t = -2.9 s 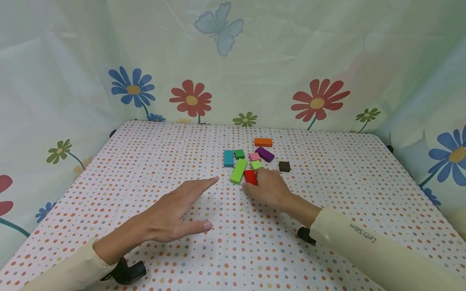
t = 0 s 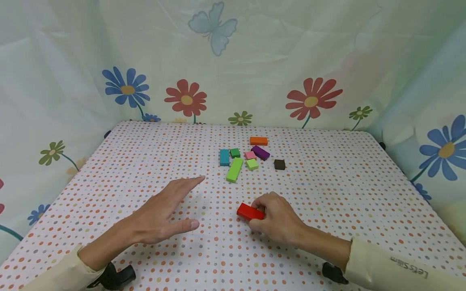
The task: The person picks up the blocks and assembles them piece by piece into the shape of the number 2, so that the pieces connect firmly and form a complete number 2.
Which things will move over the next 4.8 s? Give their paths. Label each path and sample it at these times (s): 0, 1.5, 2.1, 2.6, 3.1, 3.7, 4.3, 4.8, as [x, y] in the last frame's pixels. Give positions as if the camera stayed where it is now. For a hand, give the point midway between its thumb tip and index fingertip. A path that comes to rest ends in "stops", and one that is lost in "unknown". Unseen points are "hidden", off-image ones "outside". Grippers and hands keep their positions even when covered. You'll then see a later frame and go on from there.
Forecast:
red rectangular block: [250, 213] [253, 229] stops
right hand: [262, 216] [265, 233] [264, 231] [264, 213] [261, 194] [260, 177] [253, 164] [248, 162]

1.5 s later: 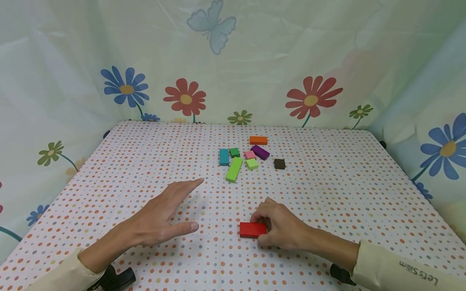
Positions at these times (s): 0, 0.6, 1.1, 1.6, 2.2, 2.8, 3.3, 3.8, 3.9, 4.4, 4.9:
right hand: [264, 233] [264, 231] [264, 213] [261, 194] [260, 176] [253, 163] [248, 161] [247, 163] stops

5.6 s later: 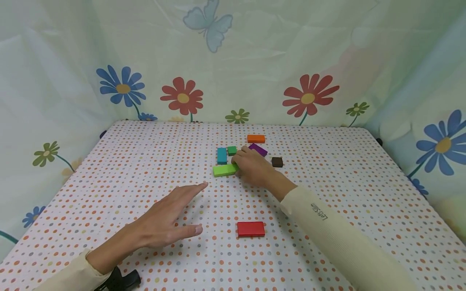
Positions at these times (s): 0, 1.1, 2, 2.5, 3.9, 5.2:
long lime green block: [226, 170] [220, 192] [217, 211] [218, 225] stops
right hand: [245, 170] [237, 194] [237, 217] [236, 229] [240, 230] [240, 216]

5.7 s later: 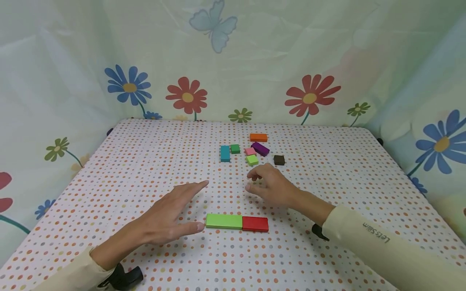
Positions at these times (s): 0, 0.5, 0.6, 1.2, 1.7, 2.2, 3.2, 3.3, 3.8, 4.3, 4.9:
right hand: [257, 183] [272, 163] [274, 160] [277, 152] [275, 151] [275, 149] [275, 155] [275, 155] [276, 153] [277, 151] [272, 150]

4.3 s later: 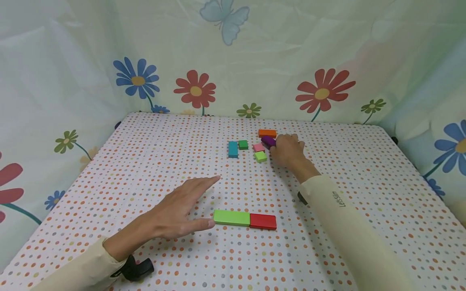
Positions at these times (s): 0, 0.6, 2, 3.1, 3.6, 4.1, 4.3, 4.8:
purple rectangular block: [269, 141] [267, 140] [248, 153] [233, 178] [231, 186] [229, 195] [229, 196] [230, 200]
right hand: [286, 148] [281, 147] [263, 156] [250, 180] [247, 187] [245, 194] [246, 195] [247, 199]

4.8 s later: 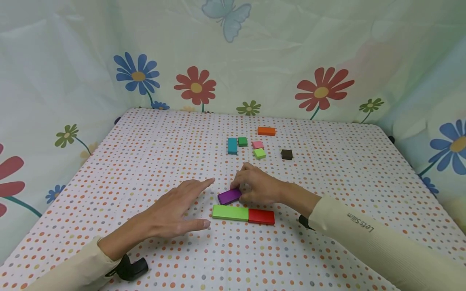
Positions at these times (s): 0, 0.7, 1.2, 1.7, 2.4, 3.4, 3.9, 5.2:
left hand: [222, 199] [225, 206] [232, 217] [239, 228] stops
right hand: [246, 195] [246, 196] [247, 193] [259, 174] [280, 148] [284, 138] [279, 136] [278, 134]

